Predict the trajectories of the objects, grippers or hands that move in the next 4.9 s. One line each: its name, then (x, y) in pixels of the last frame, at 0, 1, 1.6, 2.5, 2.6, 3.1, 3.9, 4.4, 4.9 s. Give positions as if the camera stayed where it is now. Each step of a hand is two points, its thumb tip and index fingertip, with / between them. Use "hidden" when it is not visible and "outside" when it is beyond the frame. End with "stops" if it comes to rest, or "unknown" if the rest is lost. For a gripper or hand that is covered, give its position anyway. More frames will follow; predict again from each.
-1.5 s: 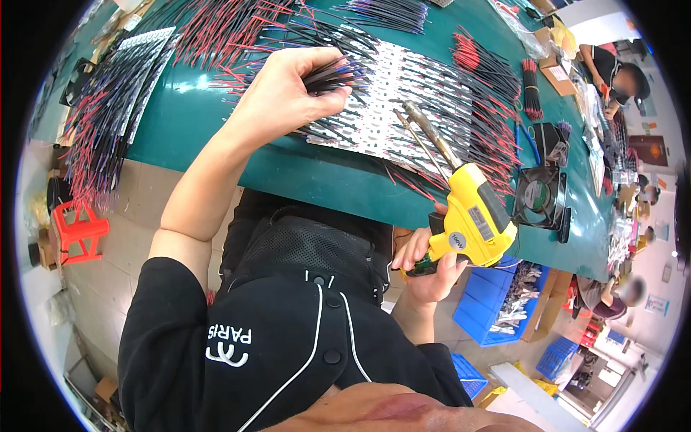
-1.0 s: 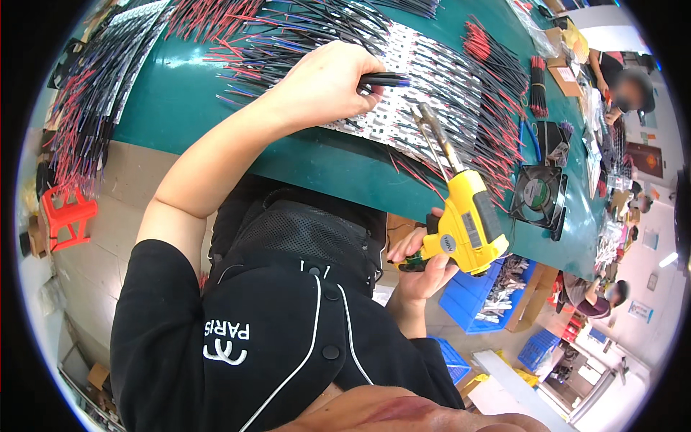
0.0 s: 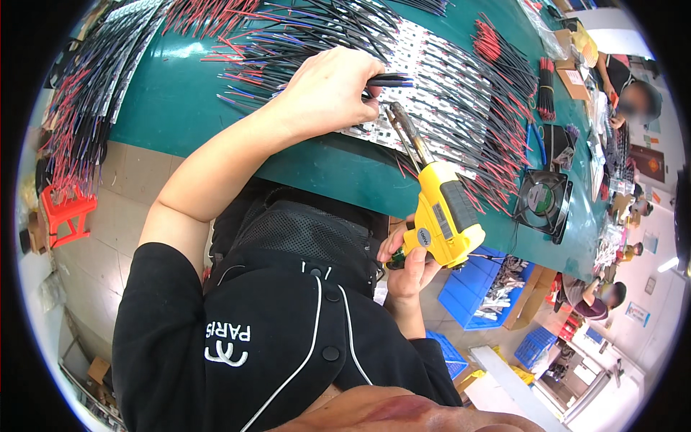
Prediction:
yellow soldering gun: (443, 208) (442, 216) (457, 223) (463, 233) (460, 234) (439, 228) (449, 228) (436, 229) (450, 232)
bunch of black wires with purple tips: (383, 81) (381, 80) (381, 85) (352, 88) (365, 97) (372, 94) (375, 95) stops
left hand: (370, 101)/(367, 86) (367, 101)/(368, 87) (370, 101)/(371, 84) (368, 89)/(365, 77) (369, 108)/(368, 94) (362, 112)/(366, 94) (365, 112)/(362, 97) stops
right hand: (416, 246)/(411, 218) (417, 255)/(410, 226) (427, 264)/(427, 215) (440, 271)/(433, 222) (434, 274)/(429, 224) (414, 268)/(408, 238) (423, 271)/(419, 227) (408, 269)/(407, 234) (422, 276)/(417, 237)

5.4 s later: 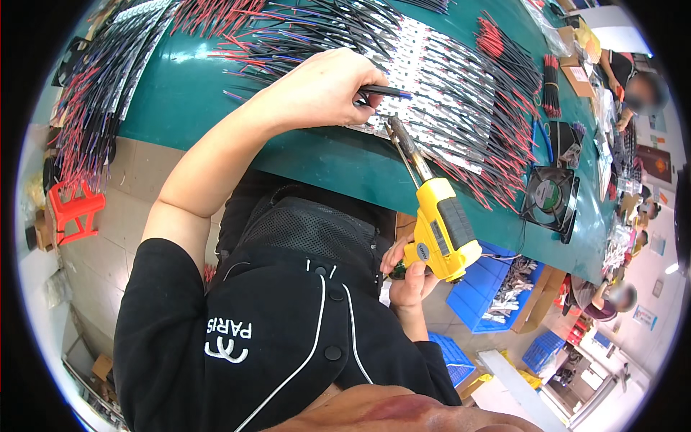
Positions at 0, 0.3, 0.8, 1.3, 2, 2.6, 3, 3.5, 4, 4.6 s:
yellow soldering gun: (441, 222) (452, 227) (462, 230) (465, 235) (462, 238) (457, 241) (444, 240) (437, 235) (452, 242) (434, 239)
bunch of black wires with purple tips: (379, 91) (382, 93) (370, 73) (353, 109) (349, 105) (370, 106) (386, 99) (391, 98) (393, 101) (389, 109)
left hand: (364, 108)/(369, 93) (364, 107)/(373, 93) (369, 78)/(375, 67) (353, 110)/(359, 93) (359, 113)/(374, 95) (366, 118)/(364, 104) (362, 119)/(363, 104) (365, 117)/(363, 104) (364, 115)/(365, 102) (364, 121)/(367, 107)
right hand: (414, 263)/(412, 235) (424, 267)/(423, 221) (432, 269)/(430, 220) (439, 272)/(438, 223) (434, 276)/(432, 228) (431, 279)/(431, 228) (417, 282)/(413, 245) (412, 273)/(408, 244) (422, 284)/(420, 237) (408, 280)/(406, 247)

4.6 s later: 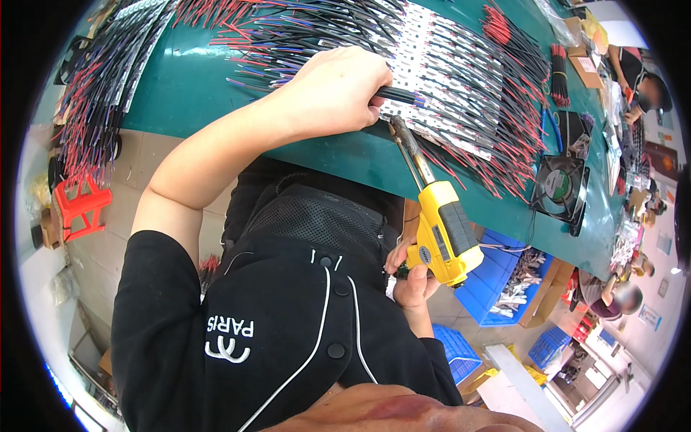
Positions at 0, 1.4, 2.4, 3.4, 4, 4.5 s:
yellow soldering gun: (442, 227) (527, 253) (535, 271) stops
bunch of black wires with purple tips: (394, 94) (436, 83) hidden hidden (469, 28) hidden
left hand: (369, 106)/(372, 91) (426, 107)/(442, 69) (431, 95)/(449, 71) (434, 68)/(446, 49) (465, 49)/(474, 33) (340, 2)/outside
right hand: (415, 268)/(413, 236) (505, 281)/(501, 232) (513, 292)/(516, 251) stops

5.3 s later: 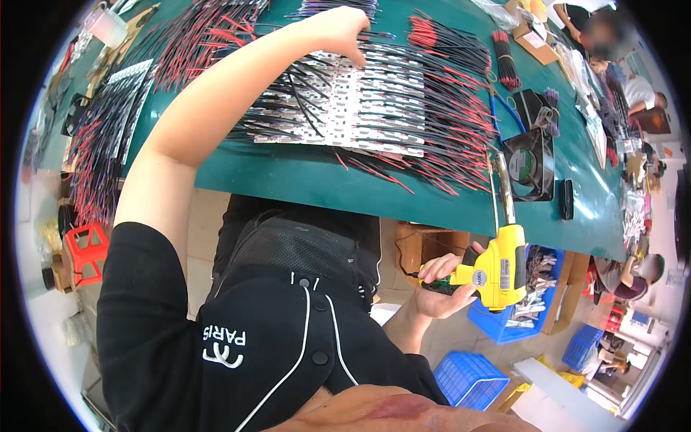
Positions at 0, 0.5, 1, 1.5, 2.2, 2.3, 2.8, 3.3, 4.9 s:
yellow soldering gun: (501, 262) (500, 254) (499, 257) (503, 256) (495, 247) (499, 251) (496, 232) (498, 181) hidden
bunch of black wires with purple tips: hidden hidden hidden hidden hidden (286, 51) (316, 25) (320, 18) (332, 33)
left hand: (361, 62)/(358, 34) (361, 52)/(362, 37) (363, 50)/(367, 38) outside outside (351, 58)/(361, 54) (299, 31)/(308, 13) (318, 21)/(311, 21) (338, 42)/(338, 31)
right hand: (479, 286)/(478, 245) (478, 281)/(476, 238) (477, 282)/(475, 239) (479, 281)/(478, 239) (471, 274)/(471, 232) (471, 279)/(472, 232) (473, 259)/(467, 217) (481, 212)/(466, 175) unknown

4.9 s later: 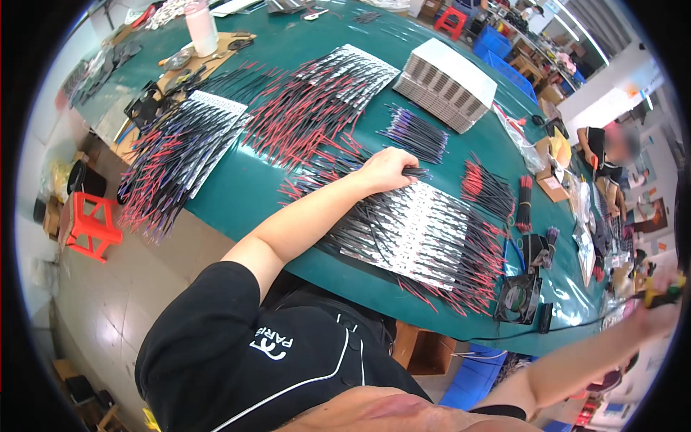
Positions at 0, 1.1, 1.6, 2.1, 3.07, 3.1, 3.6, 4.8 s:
yellow soldering gun: (664, 294) (481, 237) (457, 242) (455, 241) (468, 247) (467, 247) (459, 243) (469, 245)

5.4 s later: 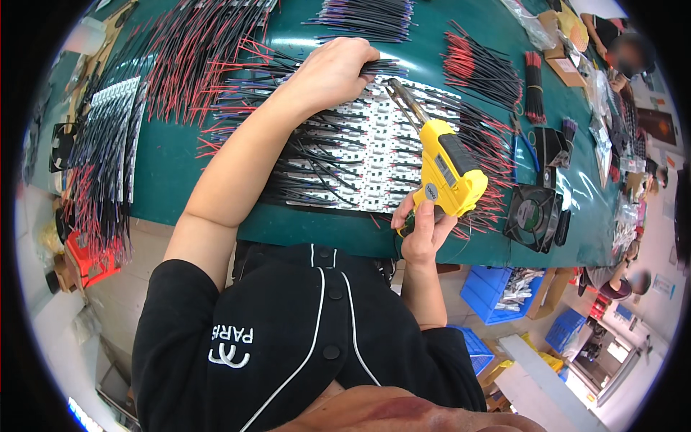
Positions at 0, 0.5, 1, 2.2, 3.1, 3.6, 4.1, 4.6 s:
yellow soldering gun: (447, 164) (442, 158) (449, 160) (442, 152) (482, 189) (469, 176) (442, 153) (440, 149)
bunch of black wires with purple tips: (378, 67) (384, 75) (383, 76) (381, 76) (336, 1) (372, 67) (378, 70) (381, 71)
left hand: (368, 76)/(371, 59) (367, 83)/(369, 67) (367, 84)/(367, 68) (369, 85)/(366, 69) outside (365, 81)/(364, 70) stops
right hand: (427, 201)/(423, 186) (425, 194)/(417, 181) (426, 196)/(421, 178) (424, 186)/(416, 168) (463, 220)/(456, 183) (449, 210)/(442, 175) (420, 187)/(412, 182) (417, 184)/(410, 171)

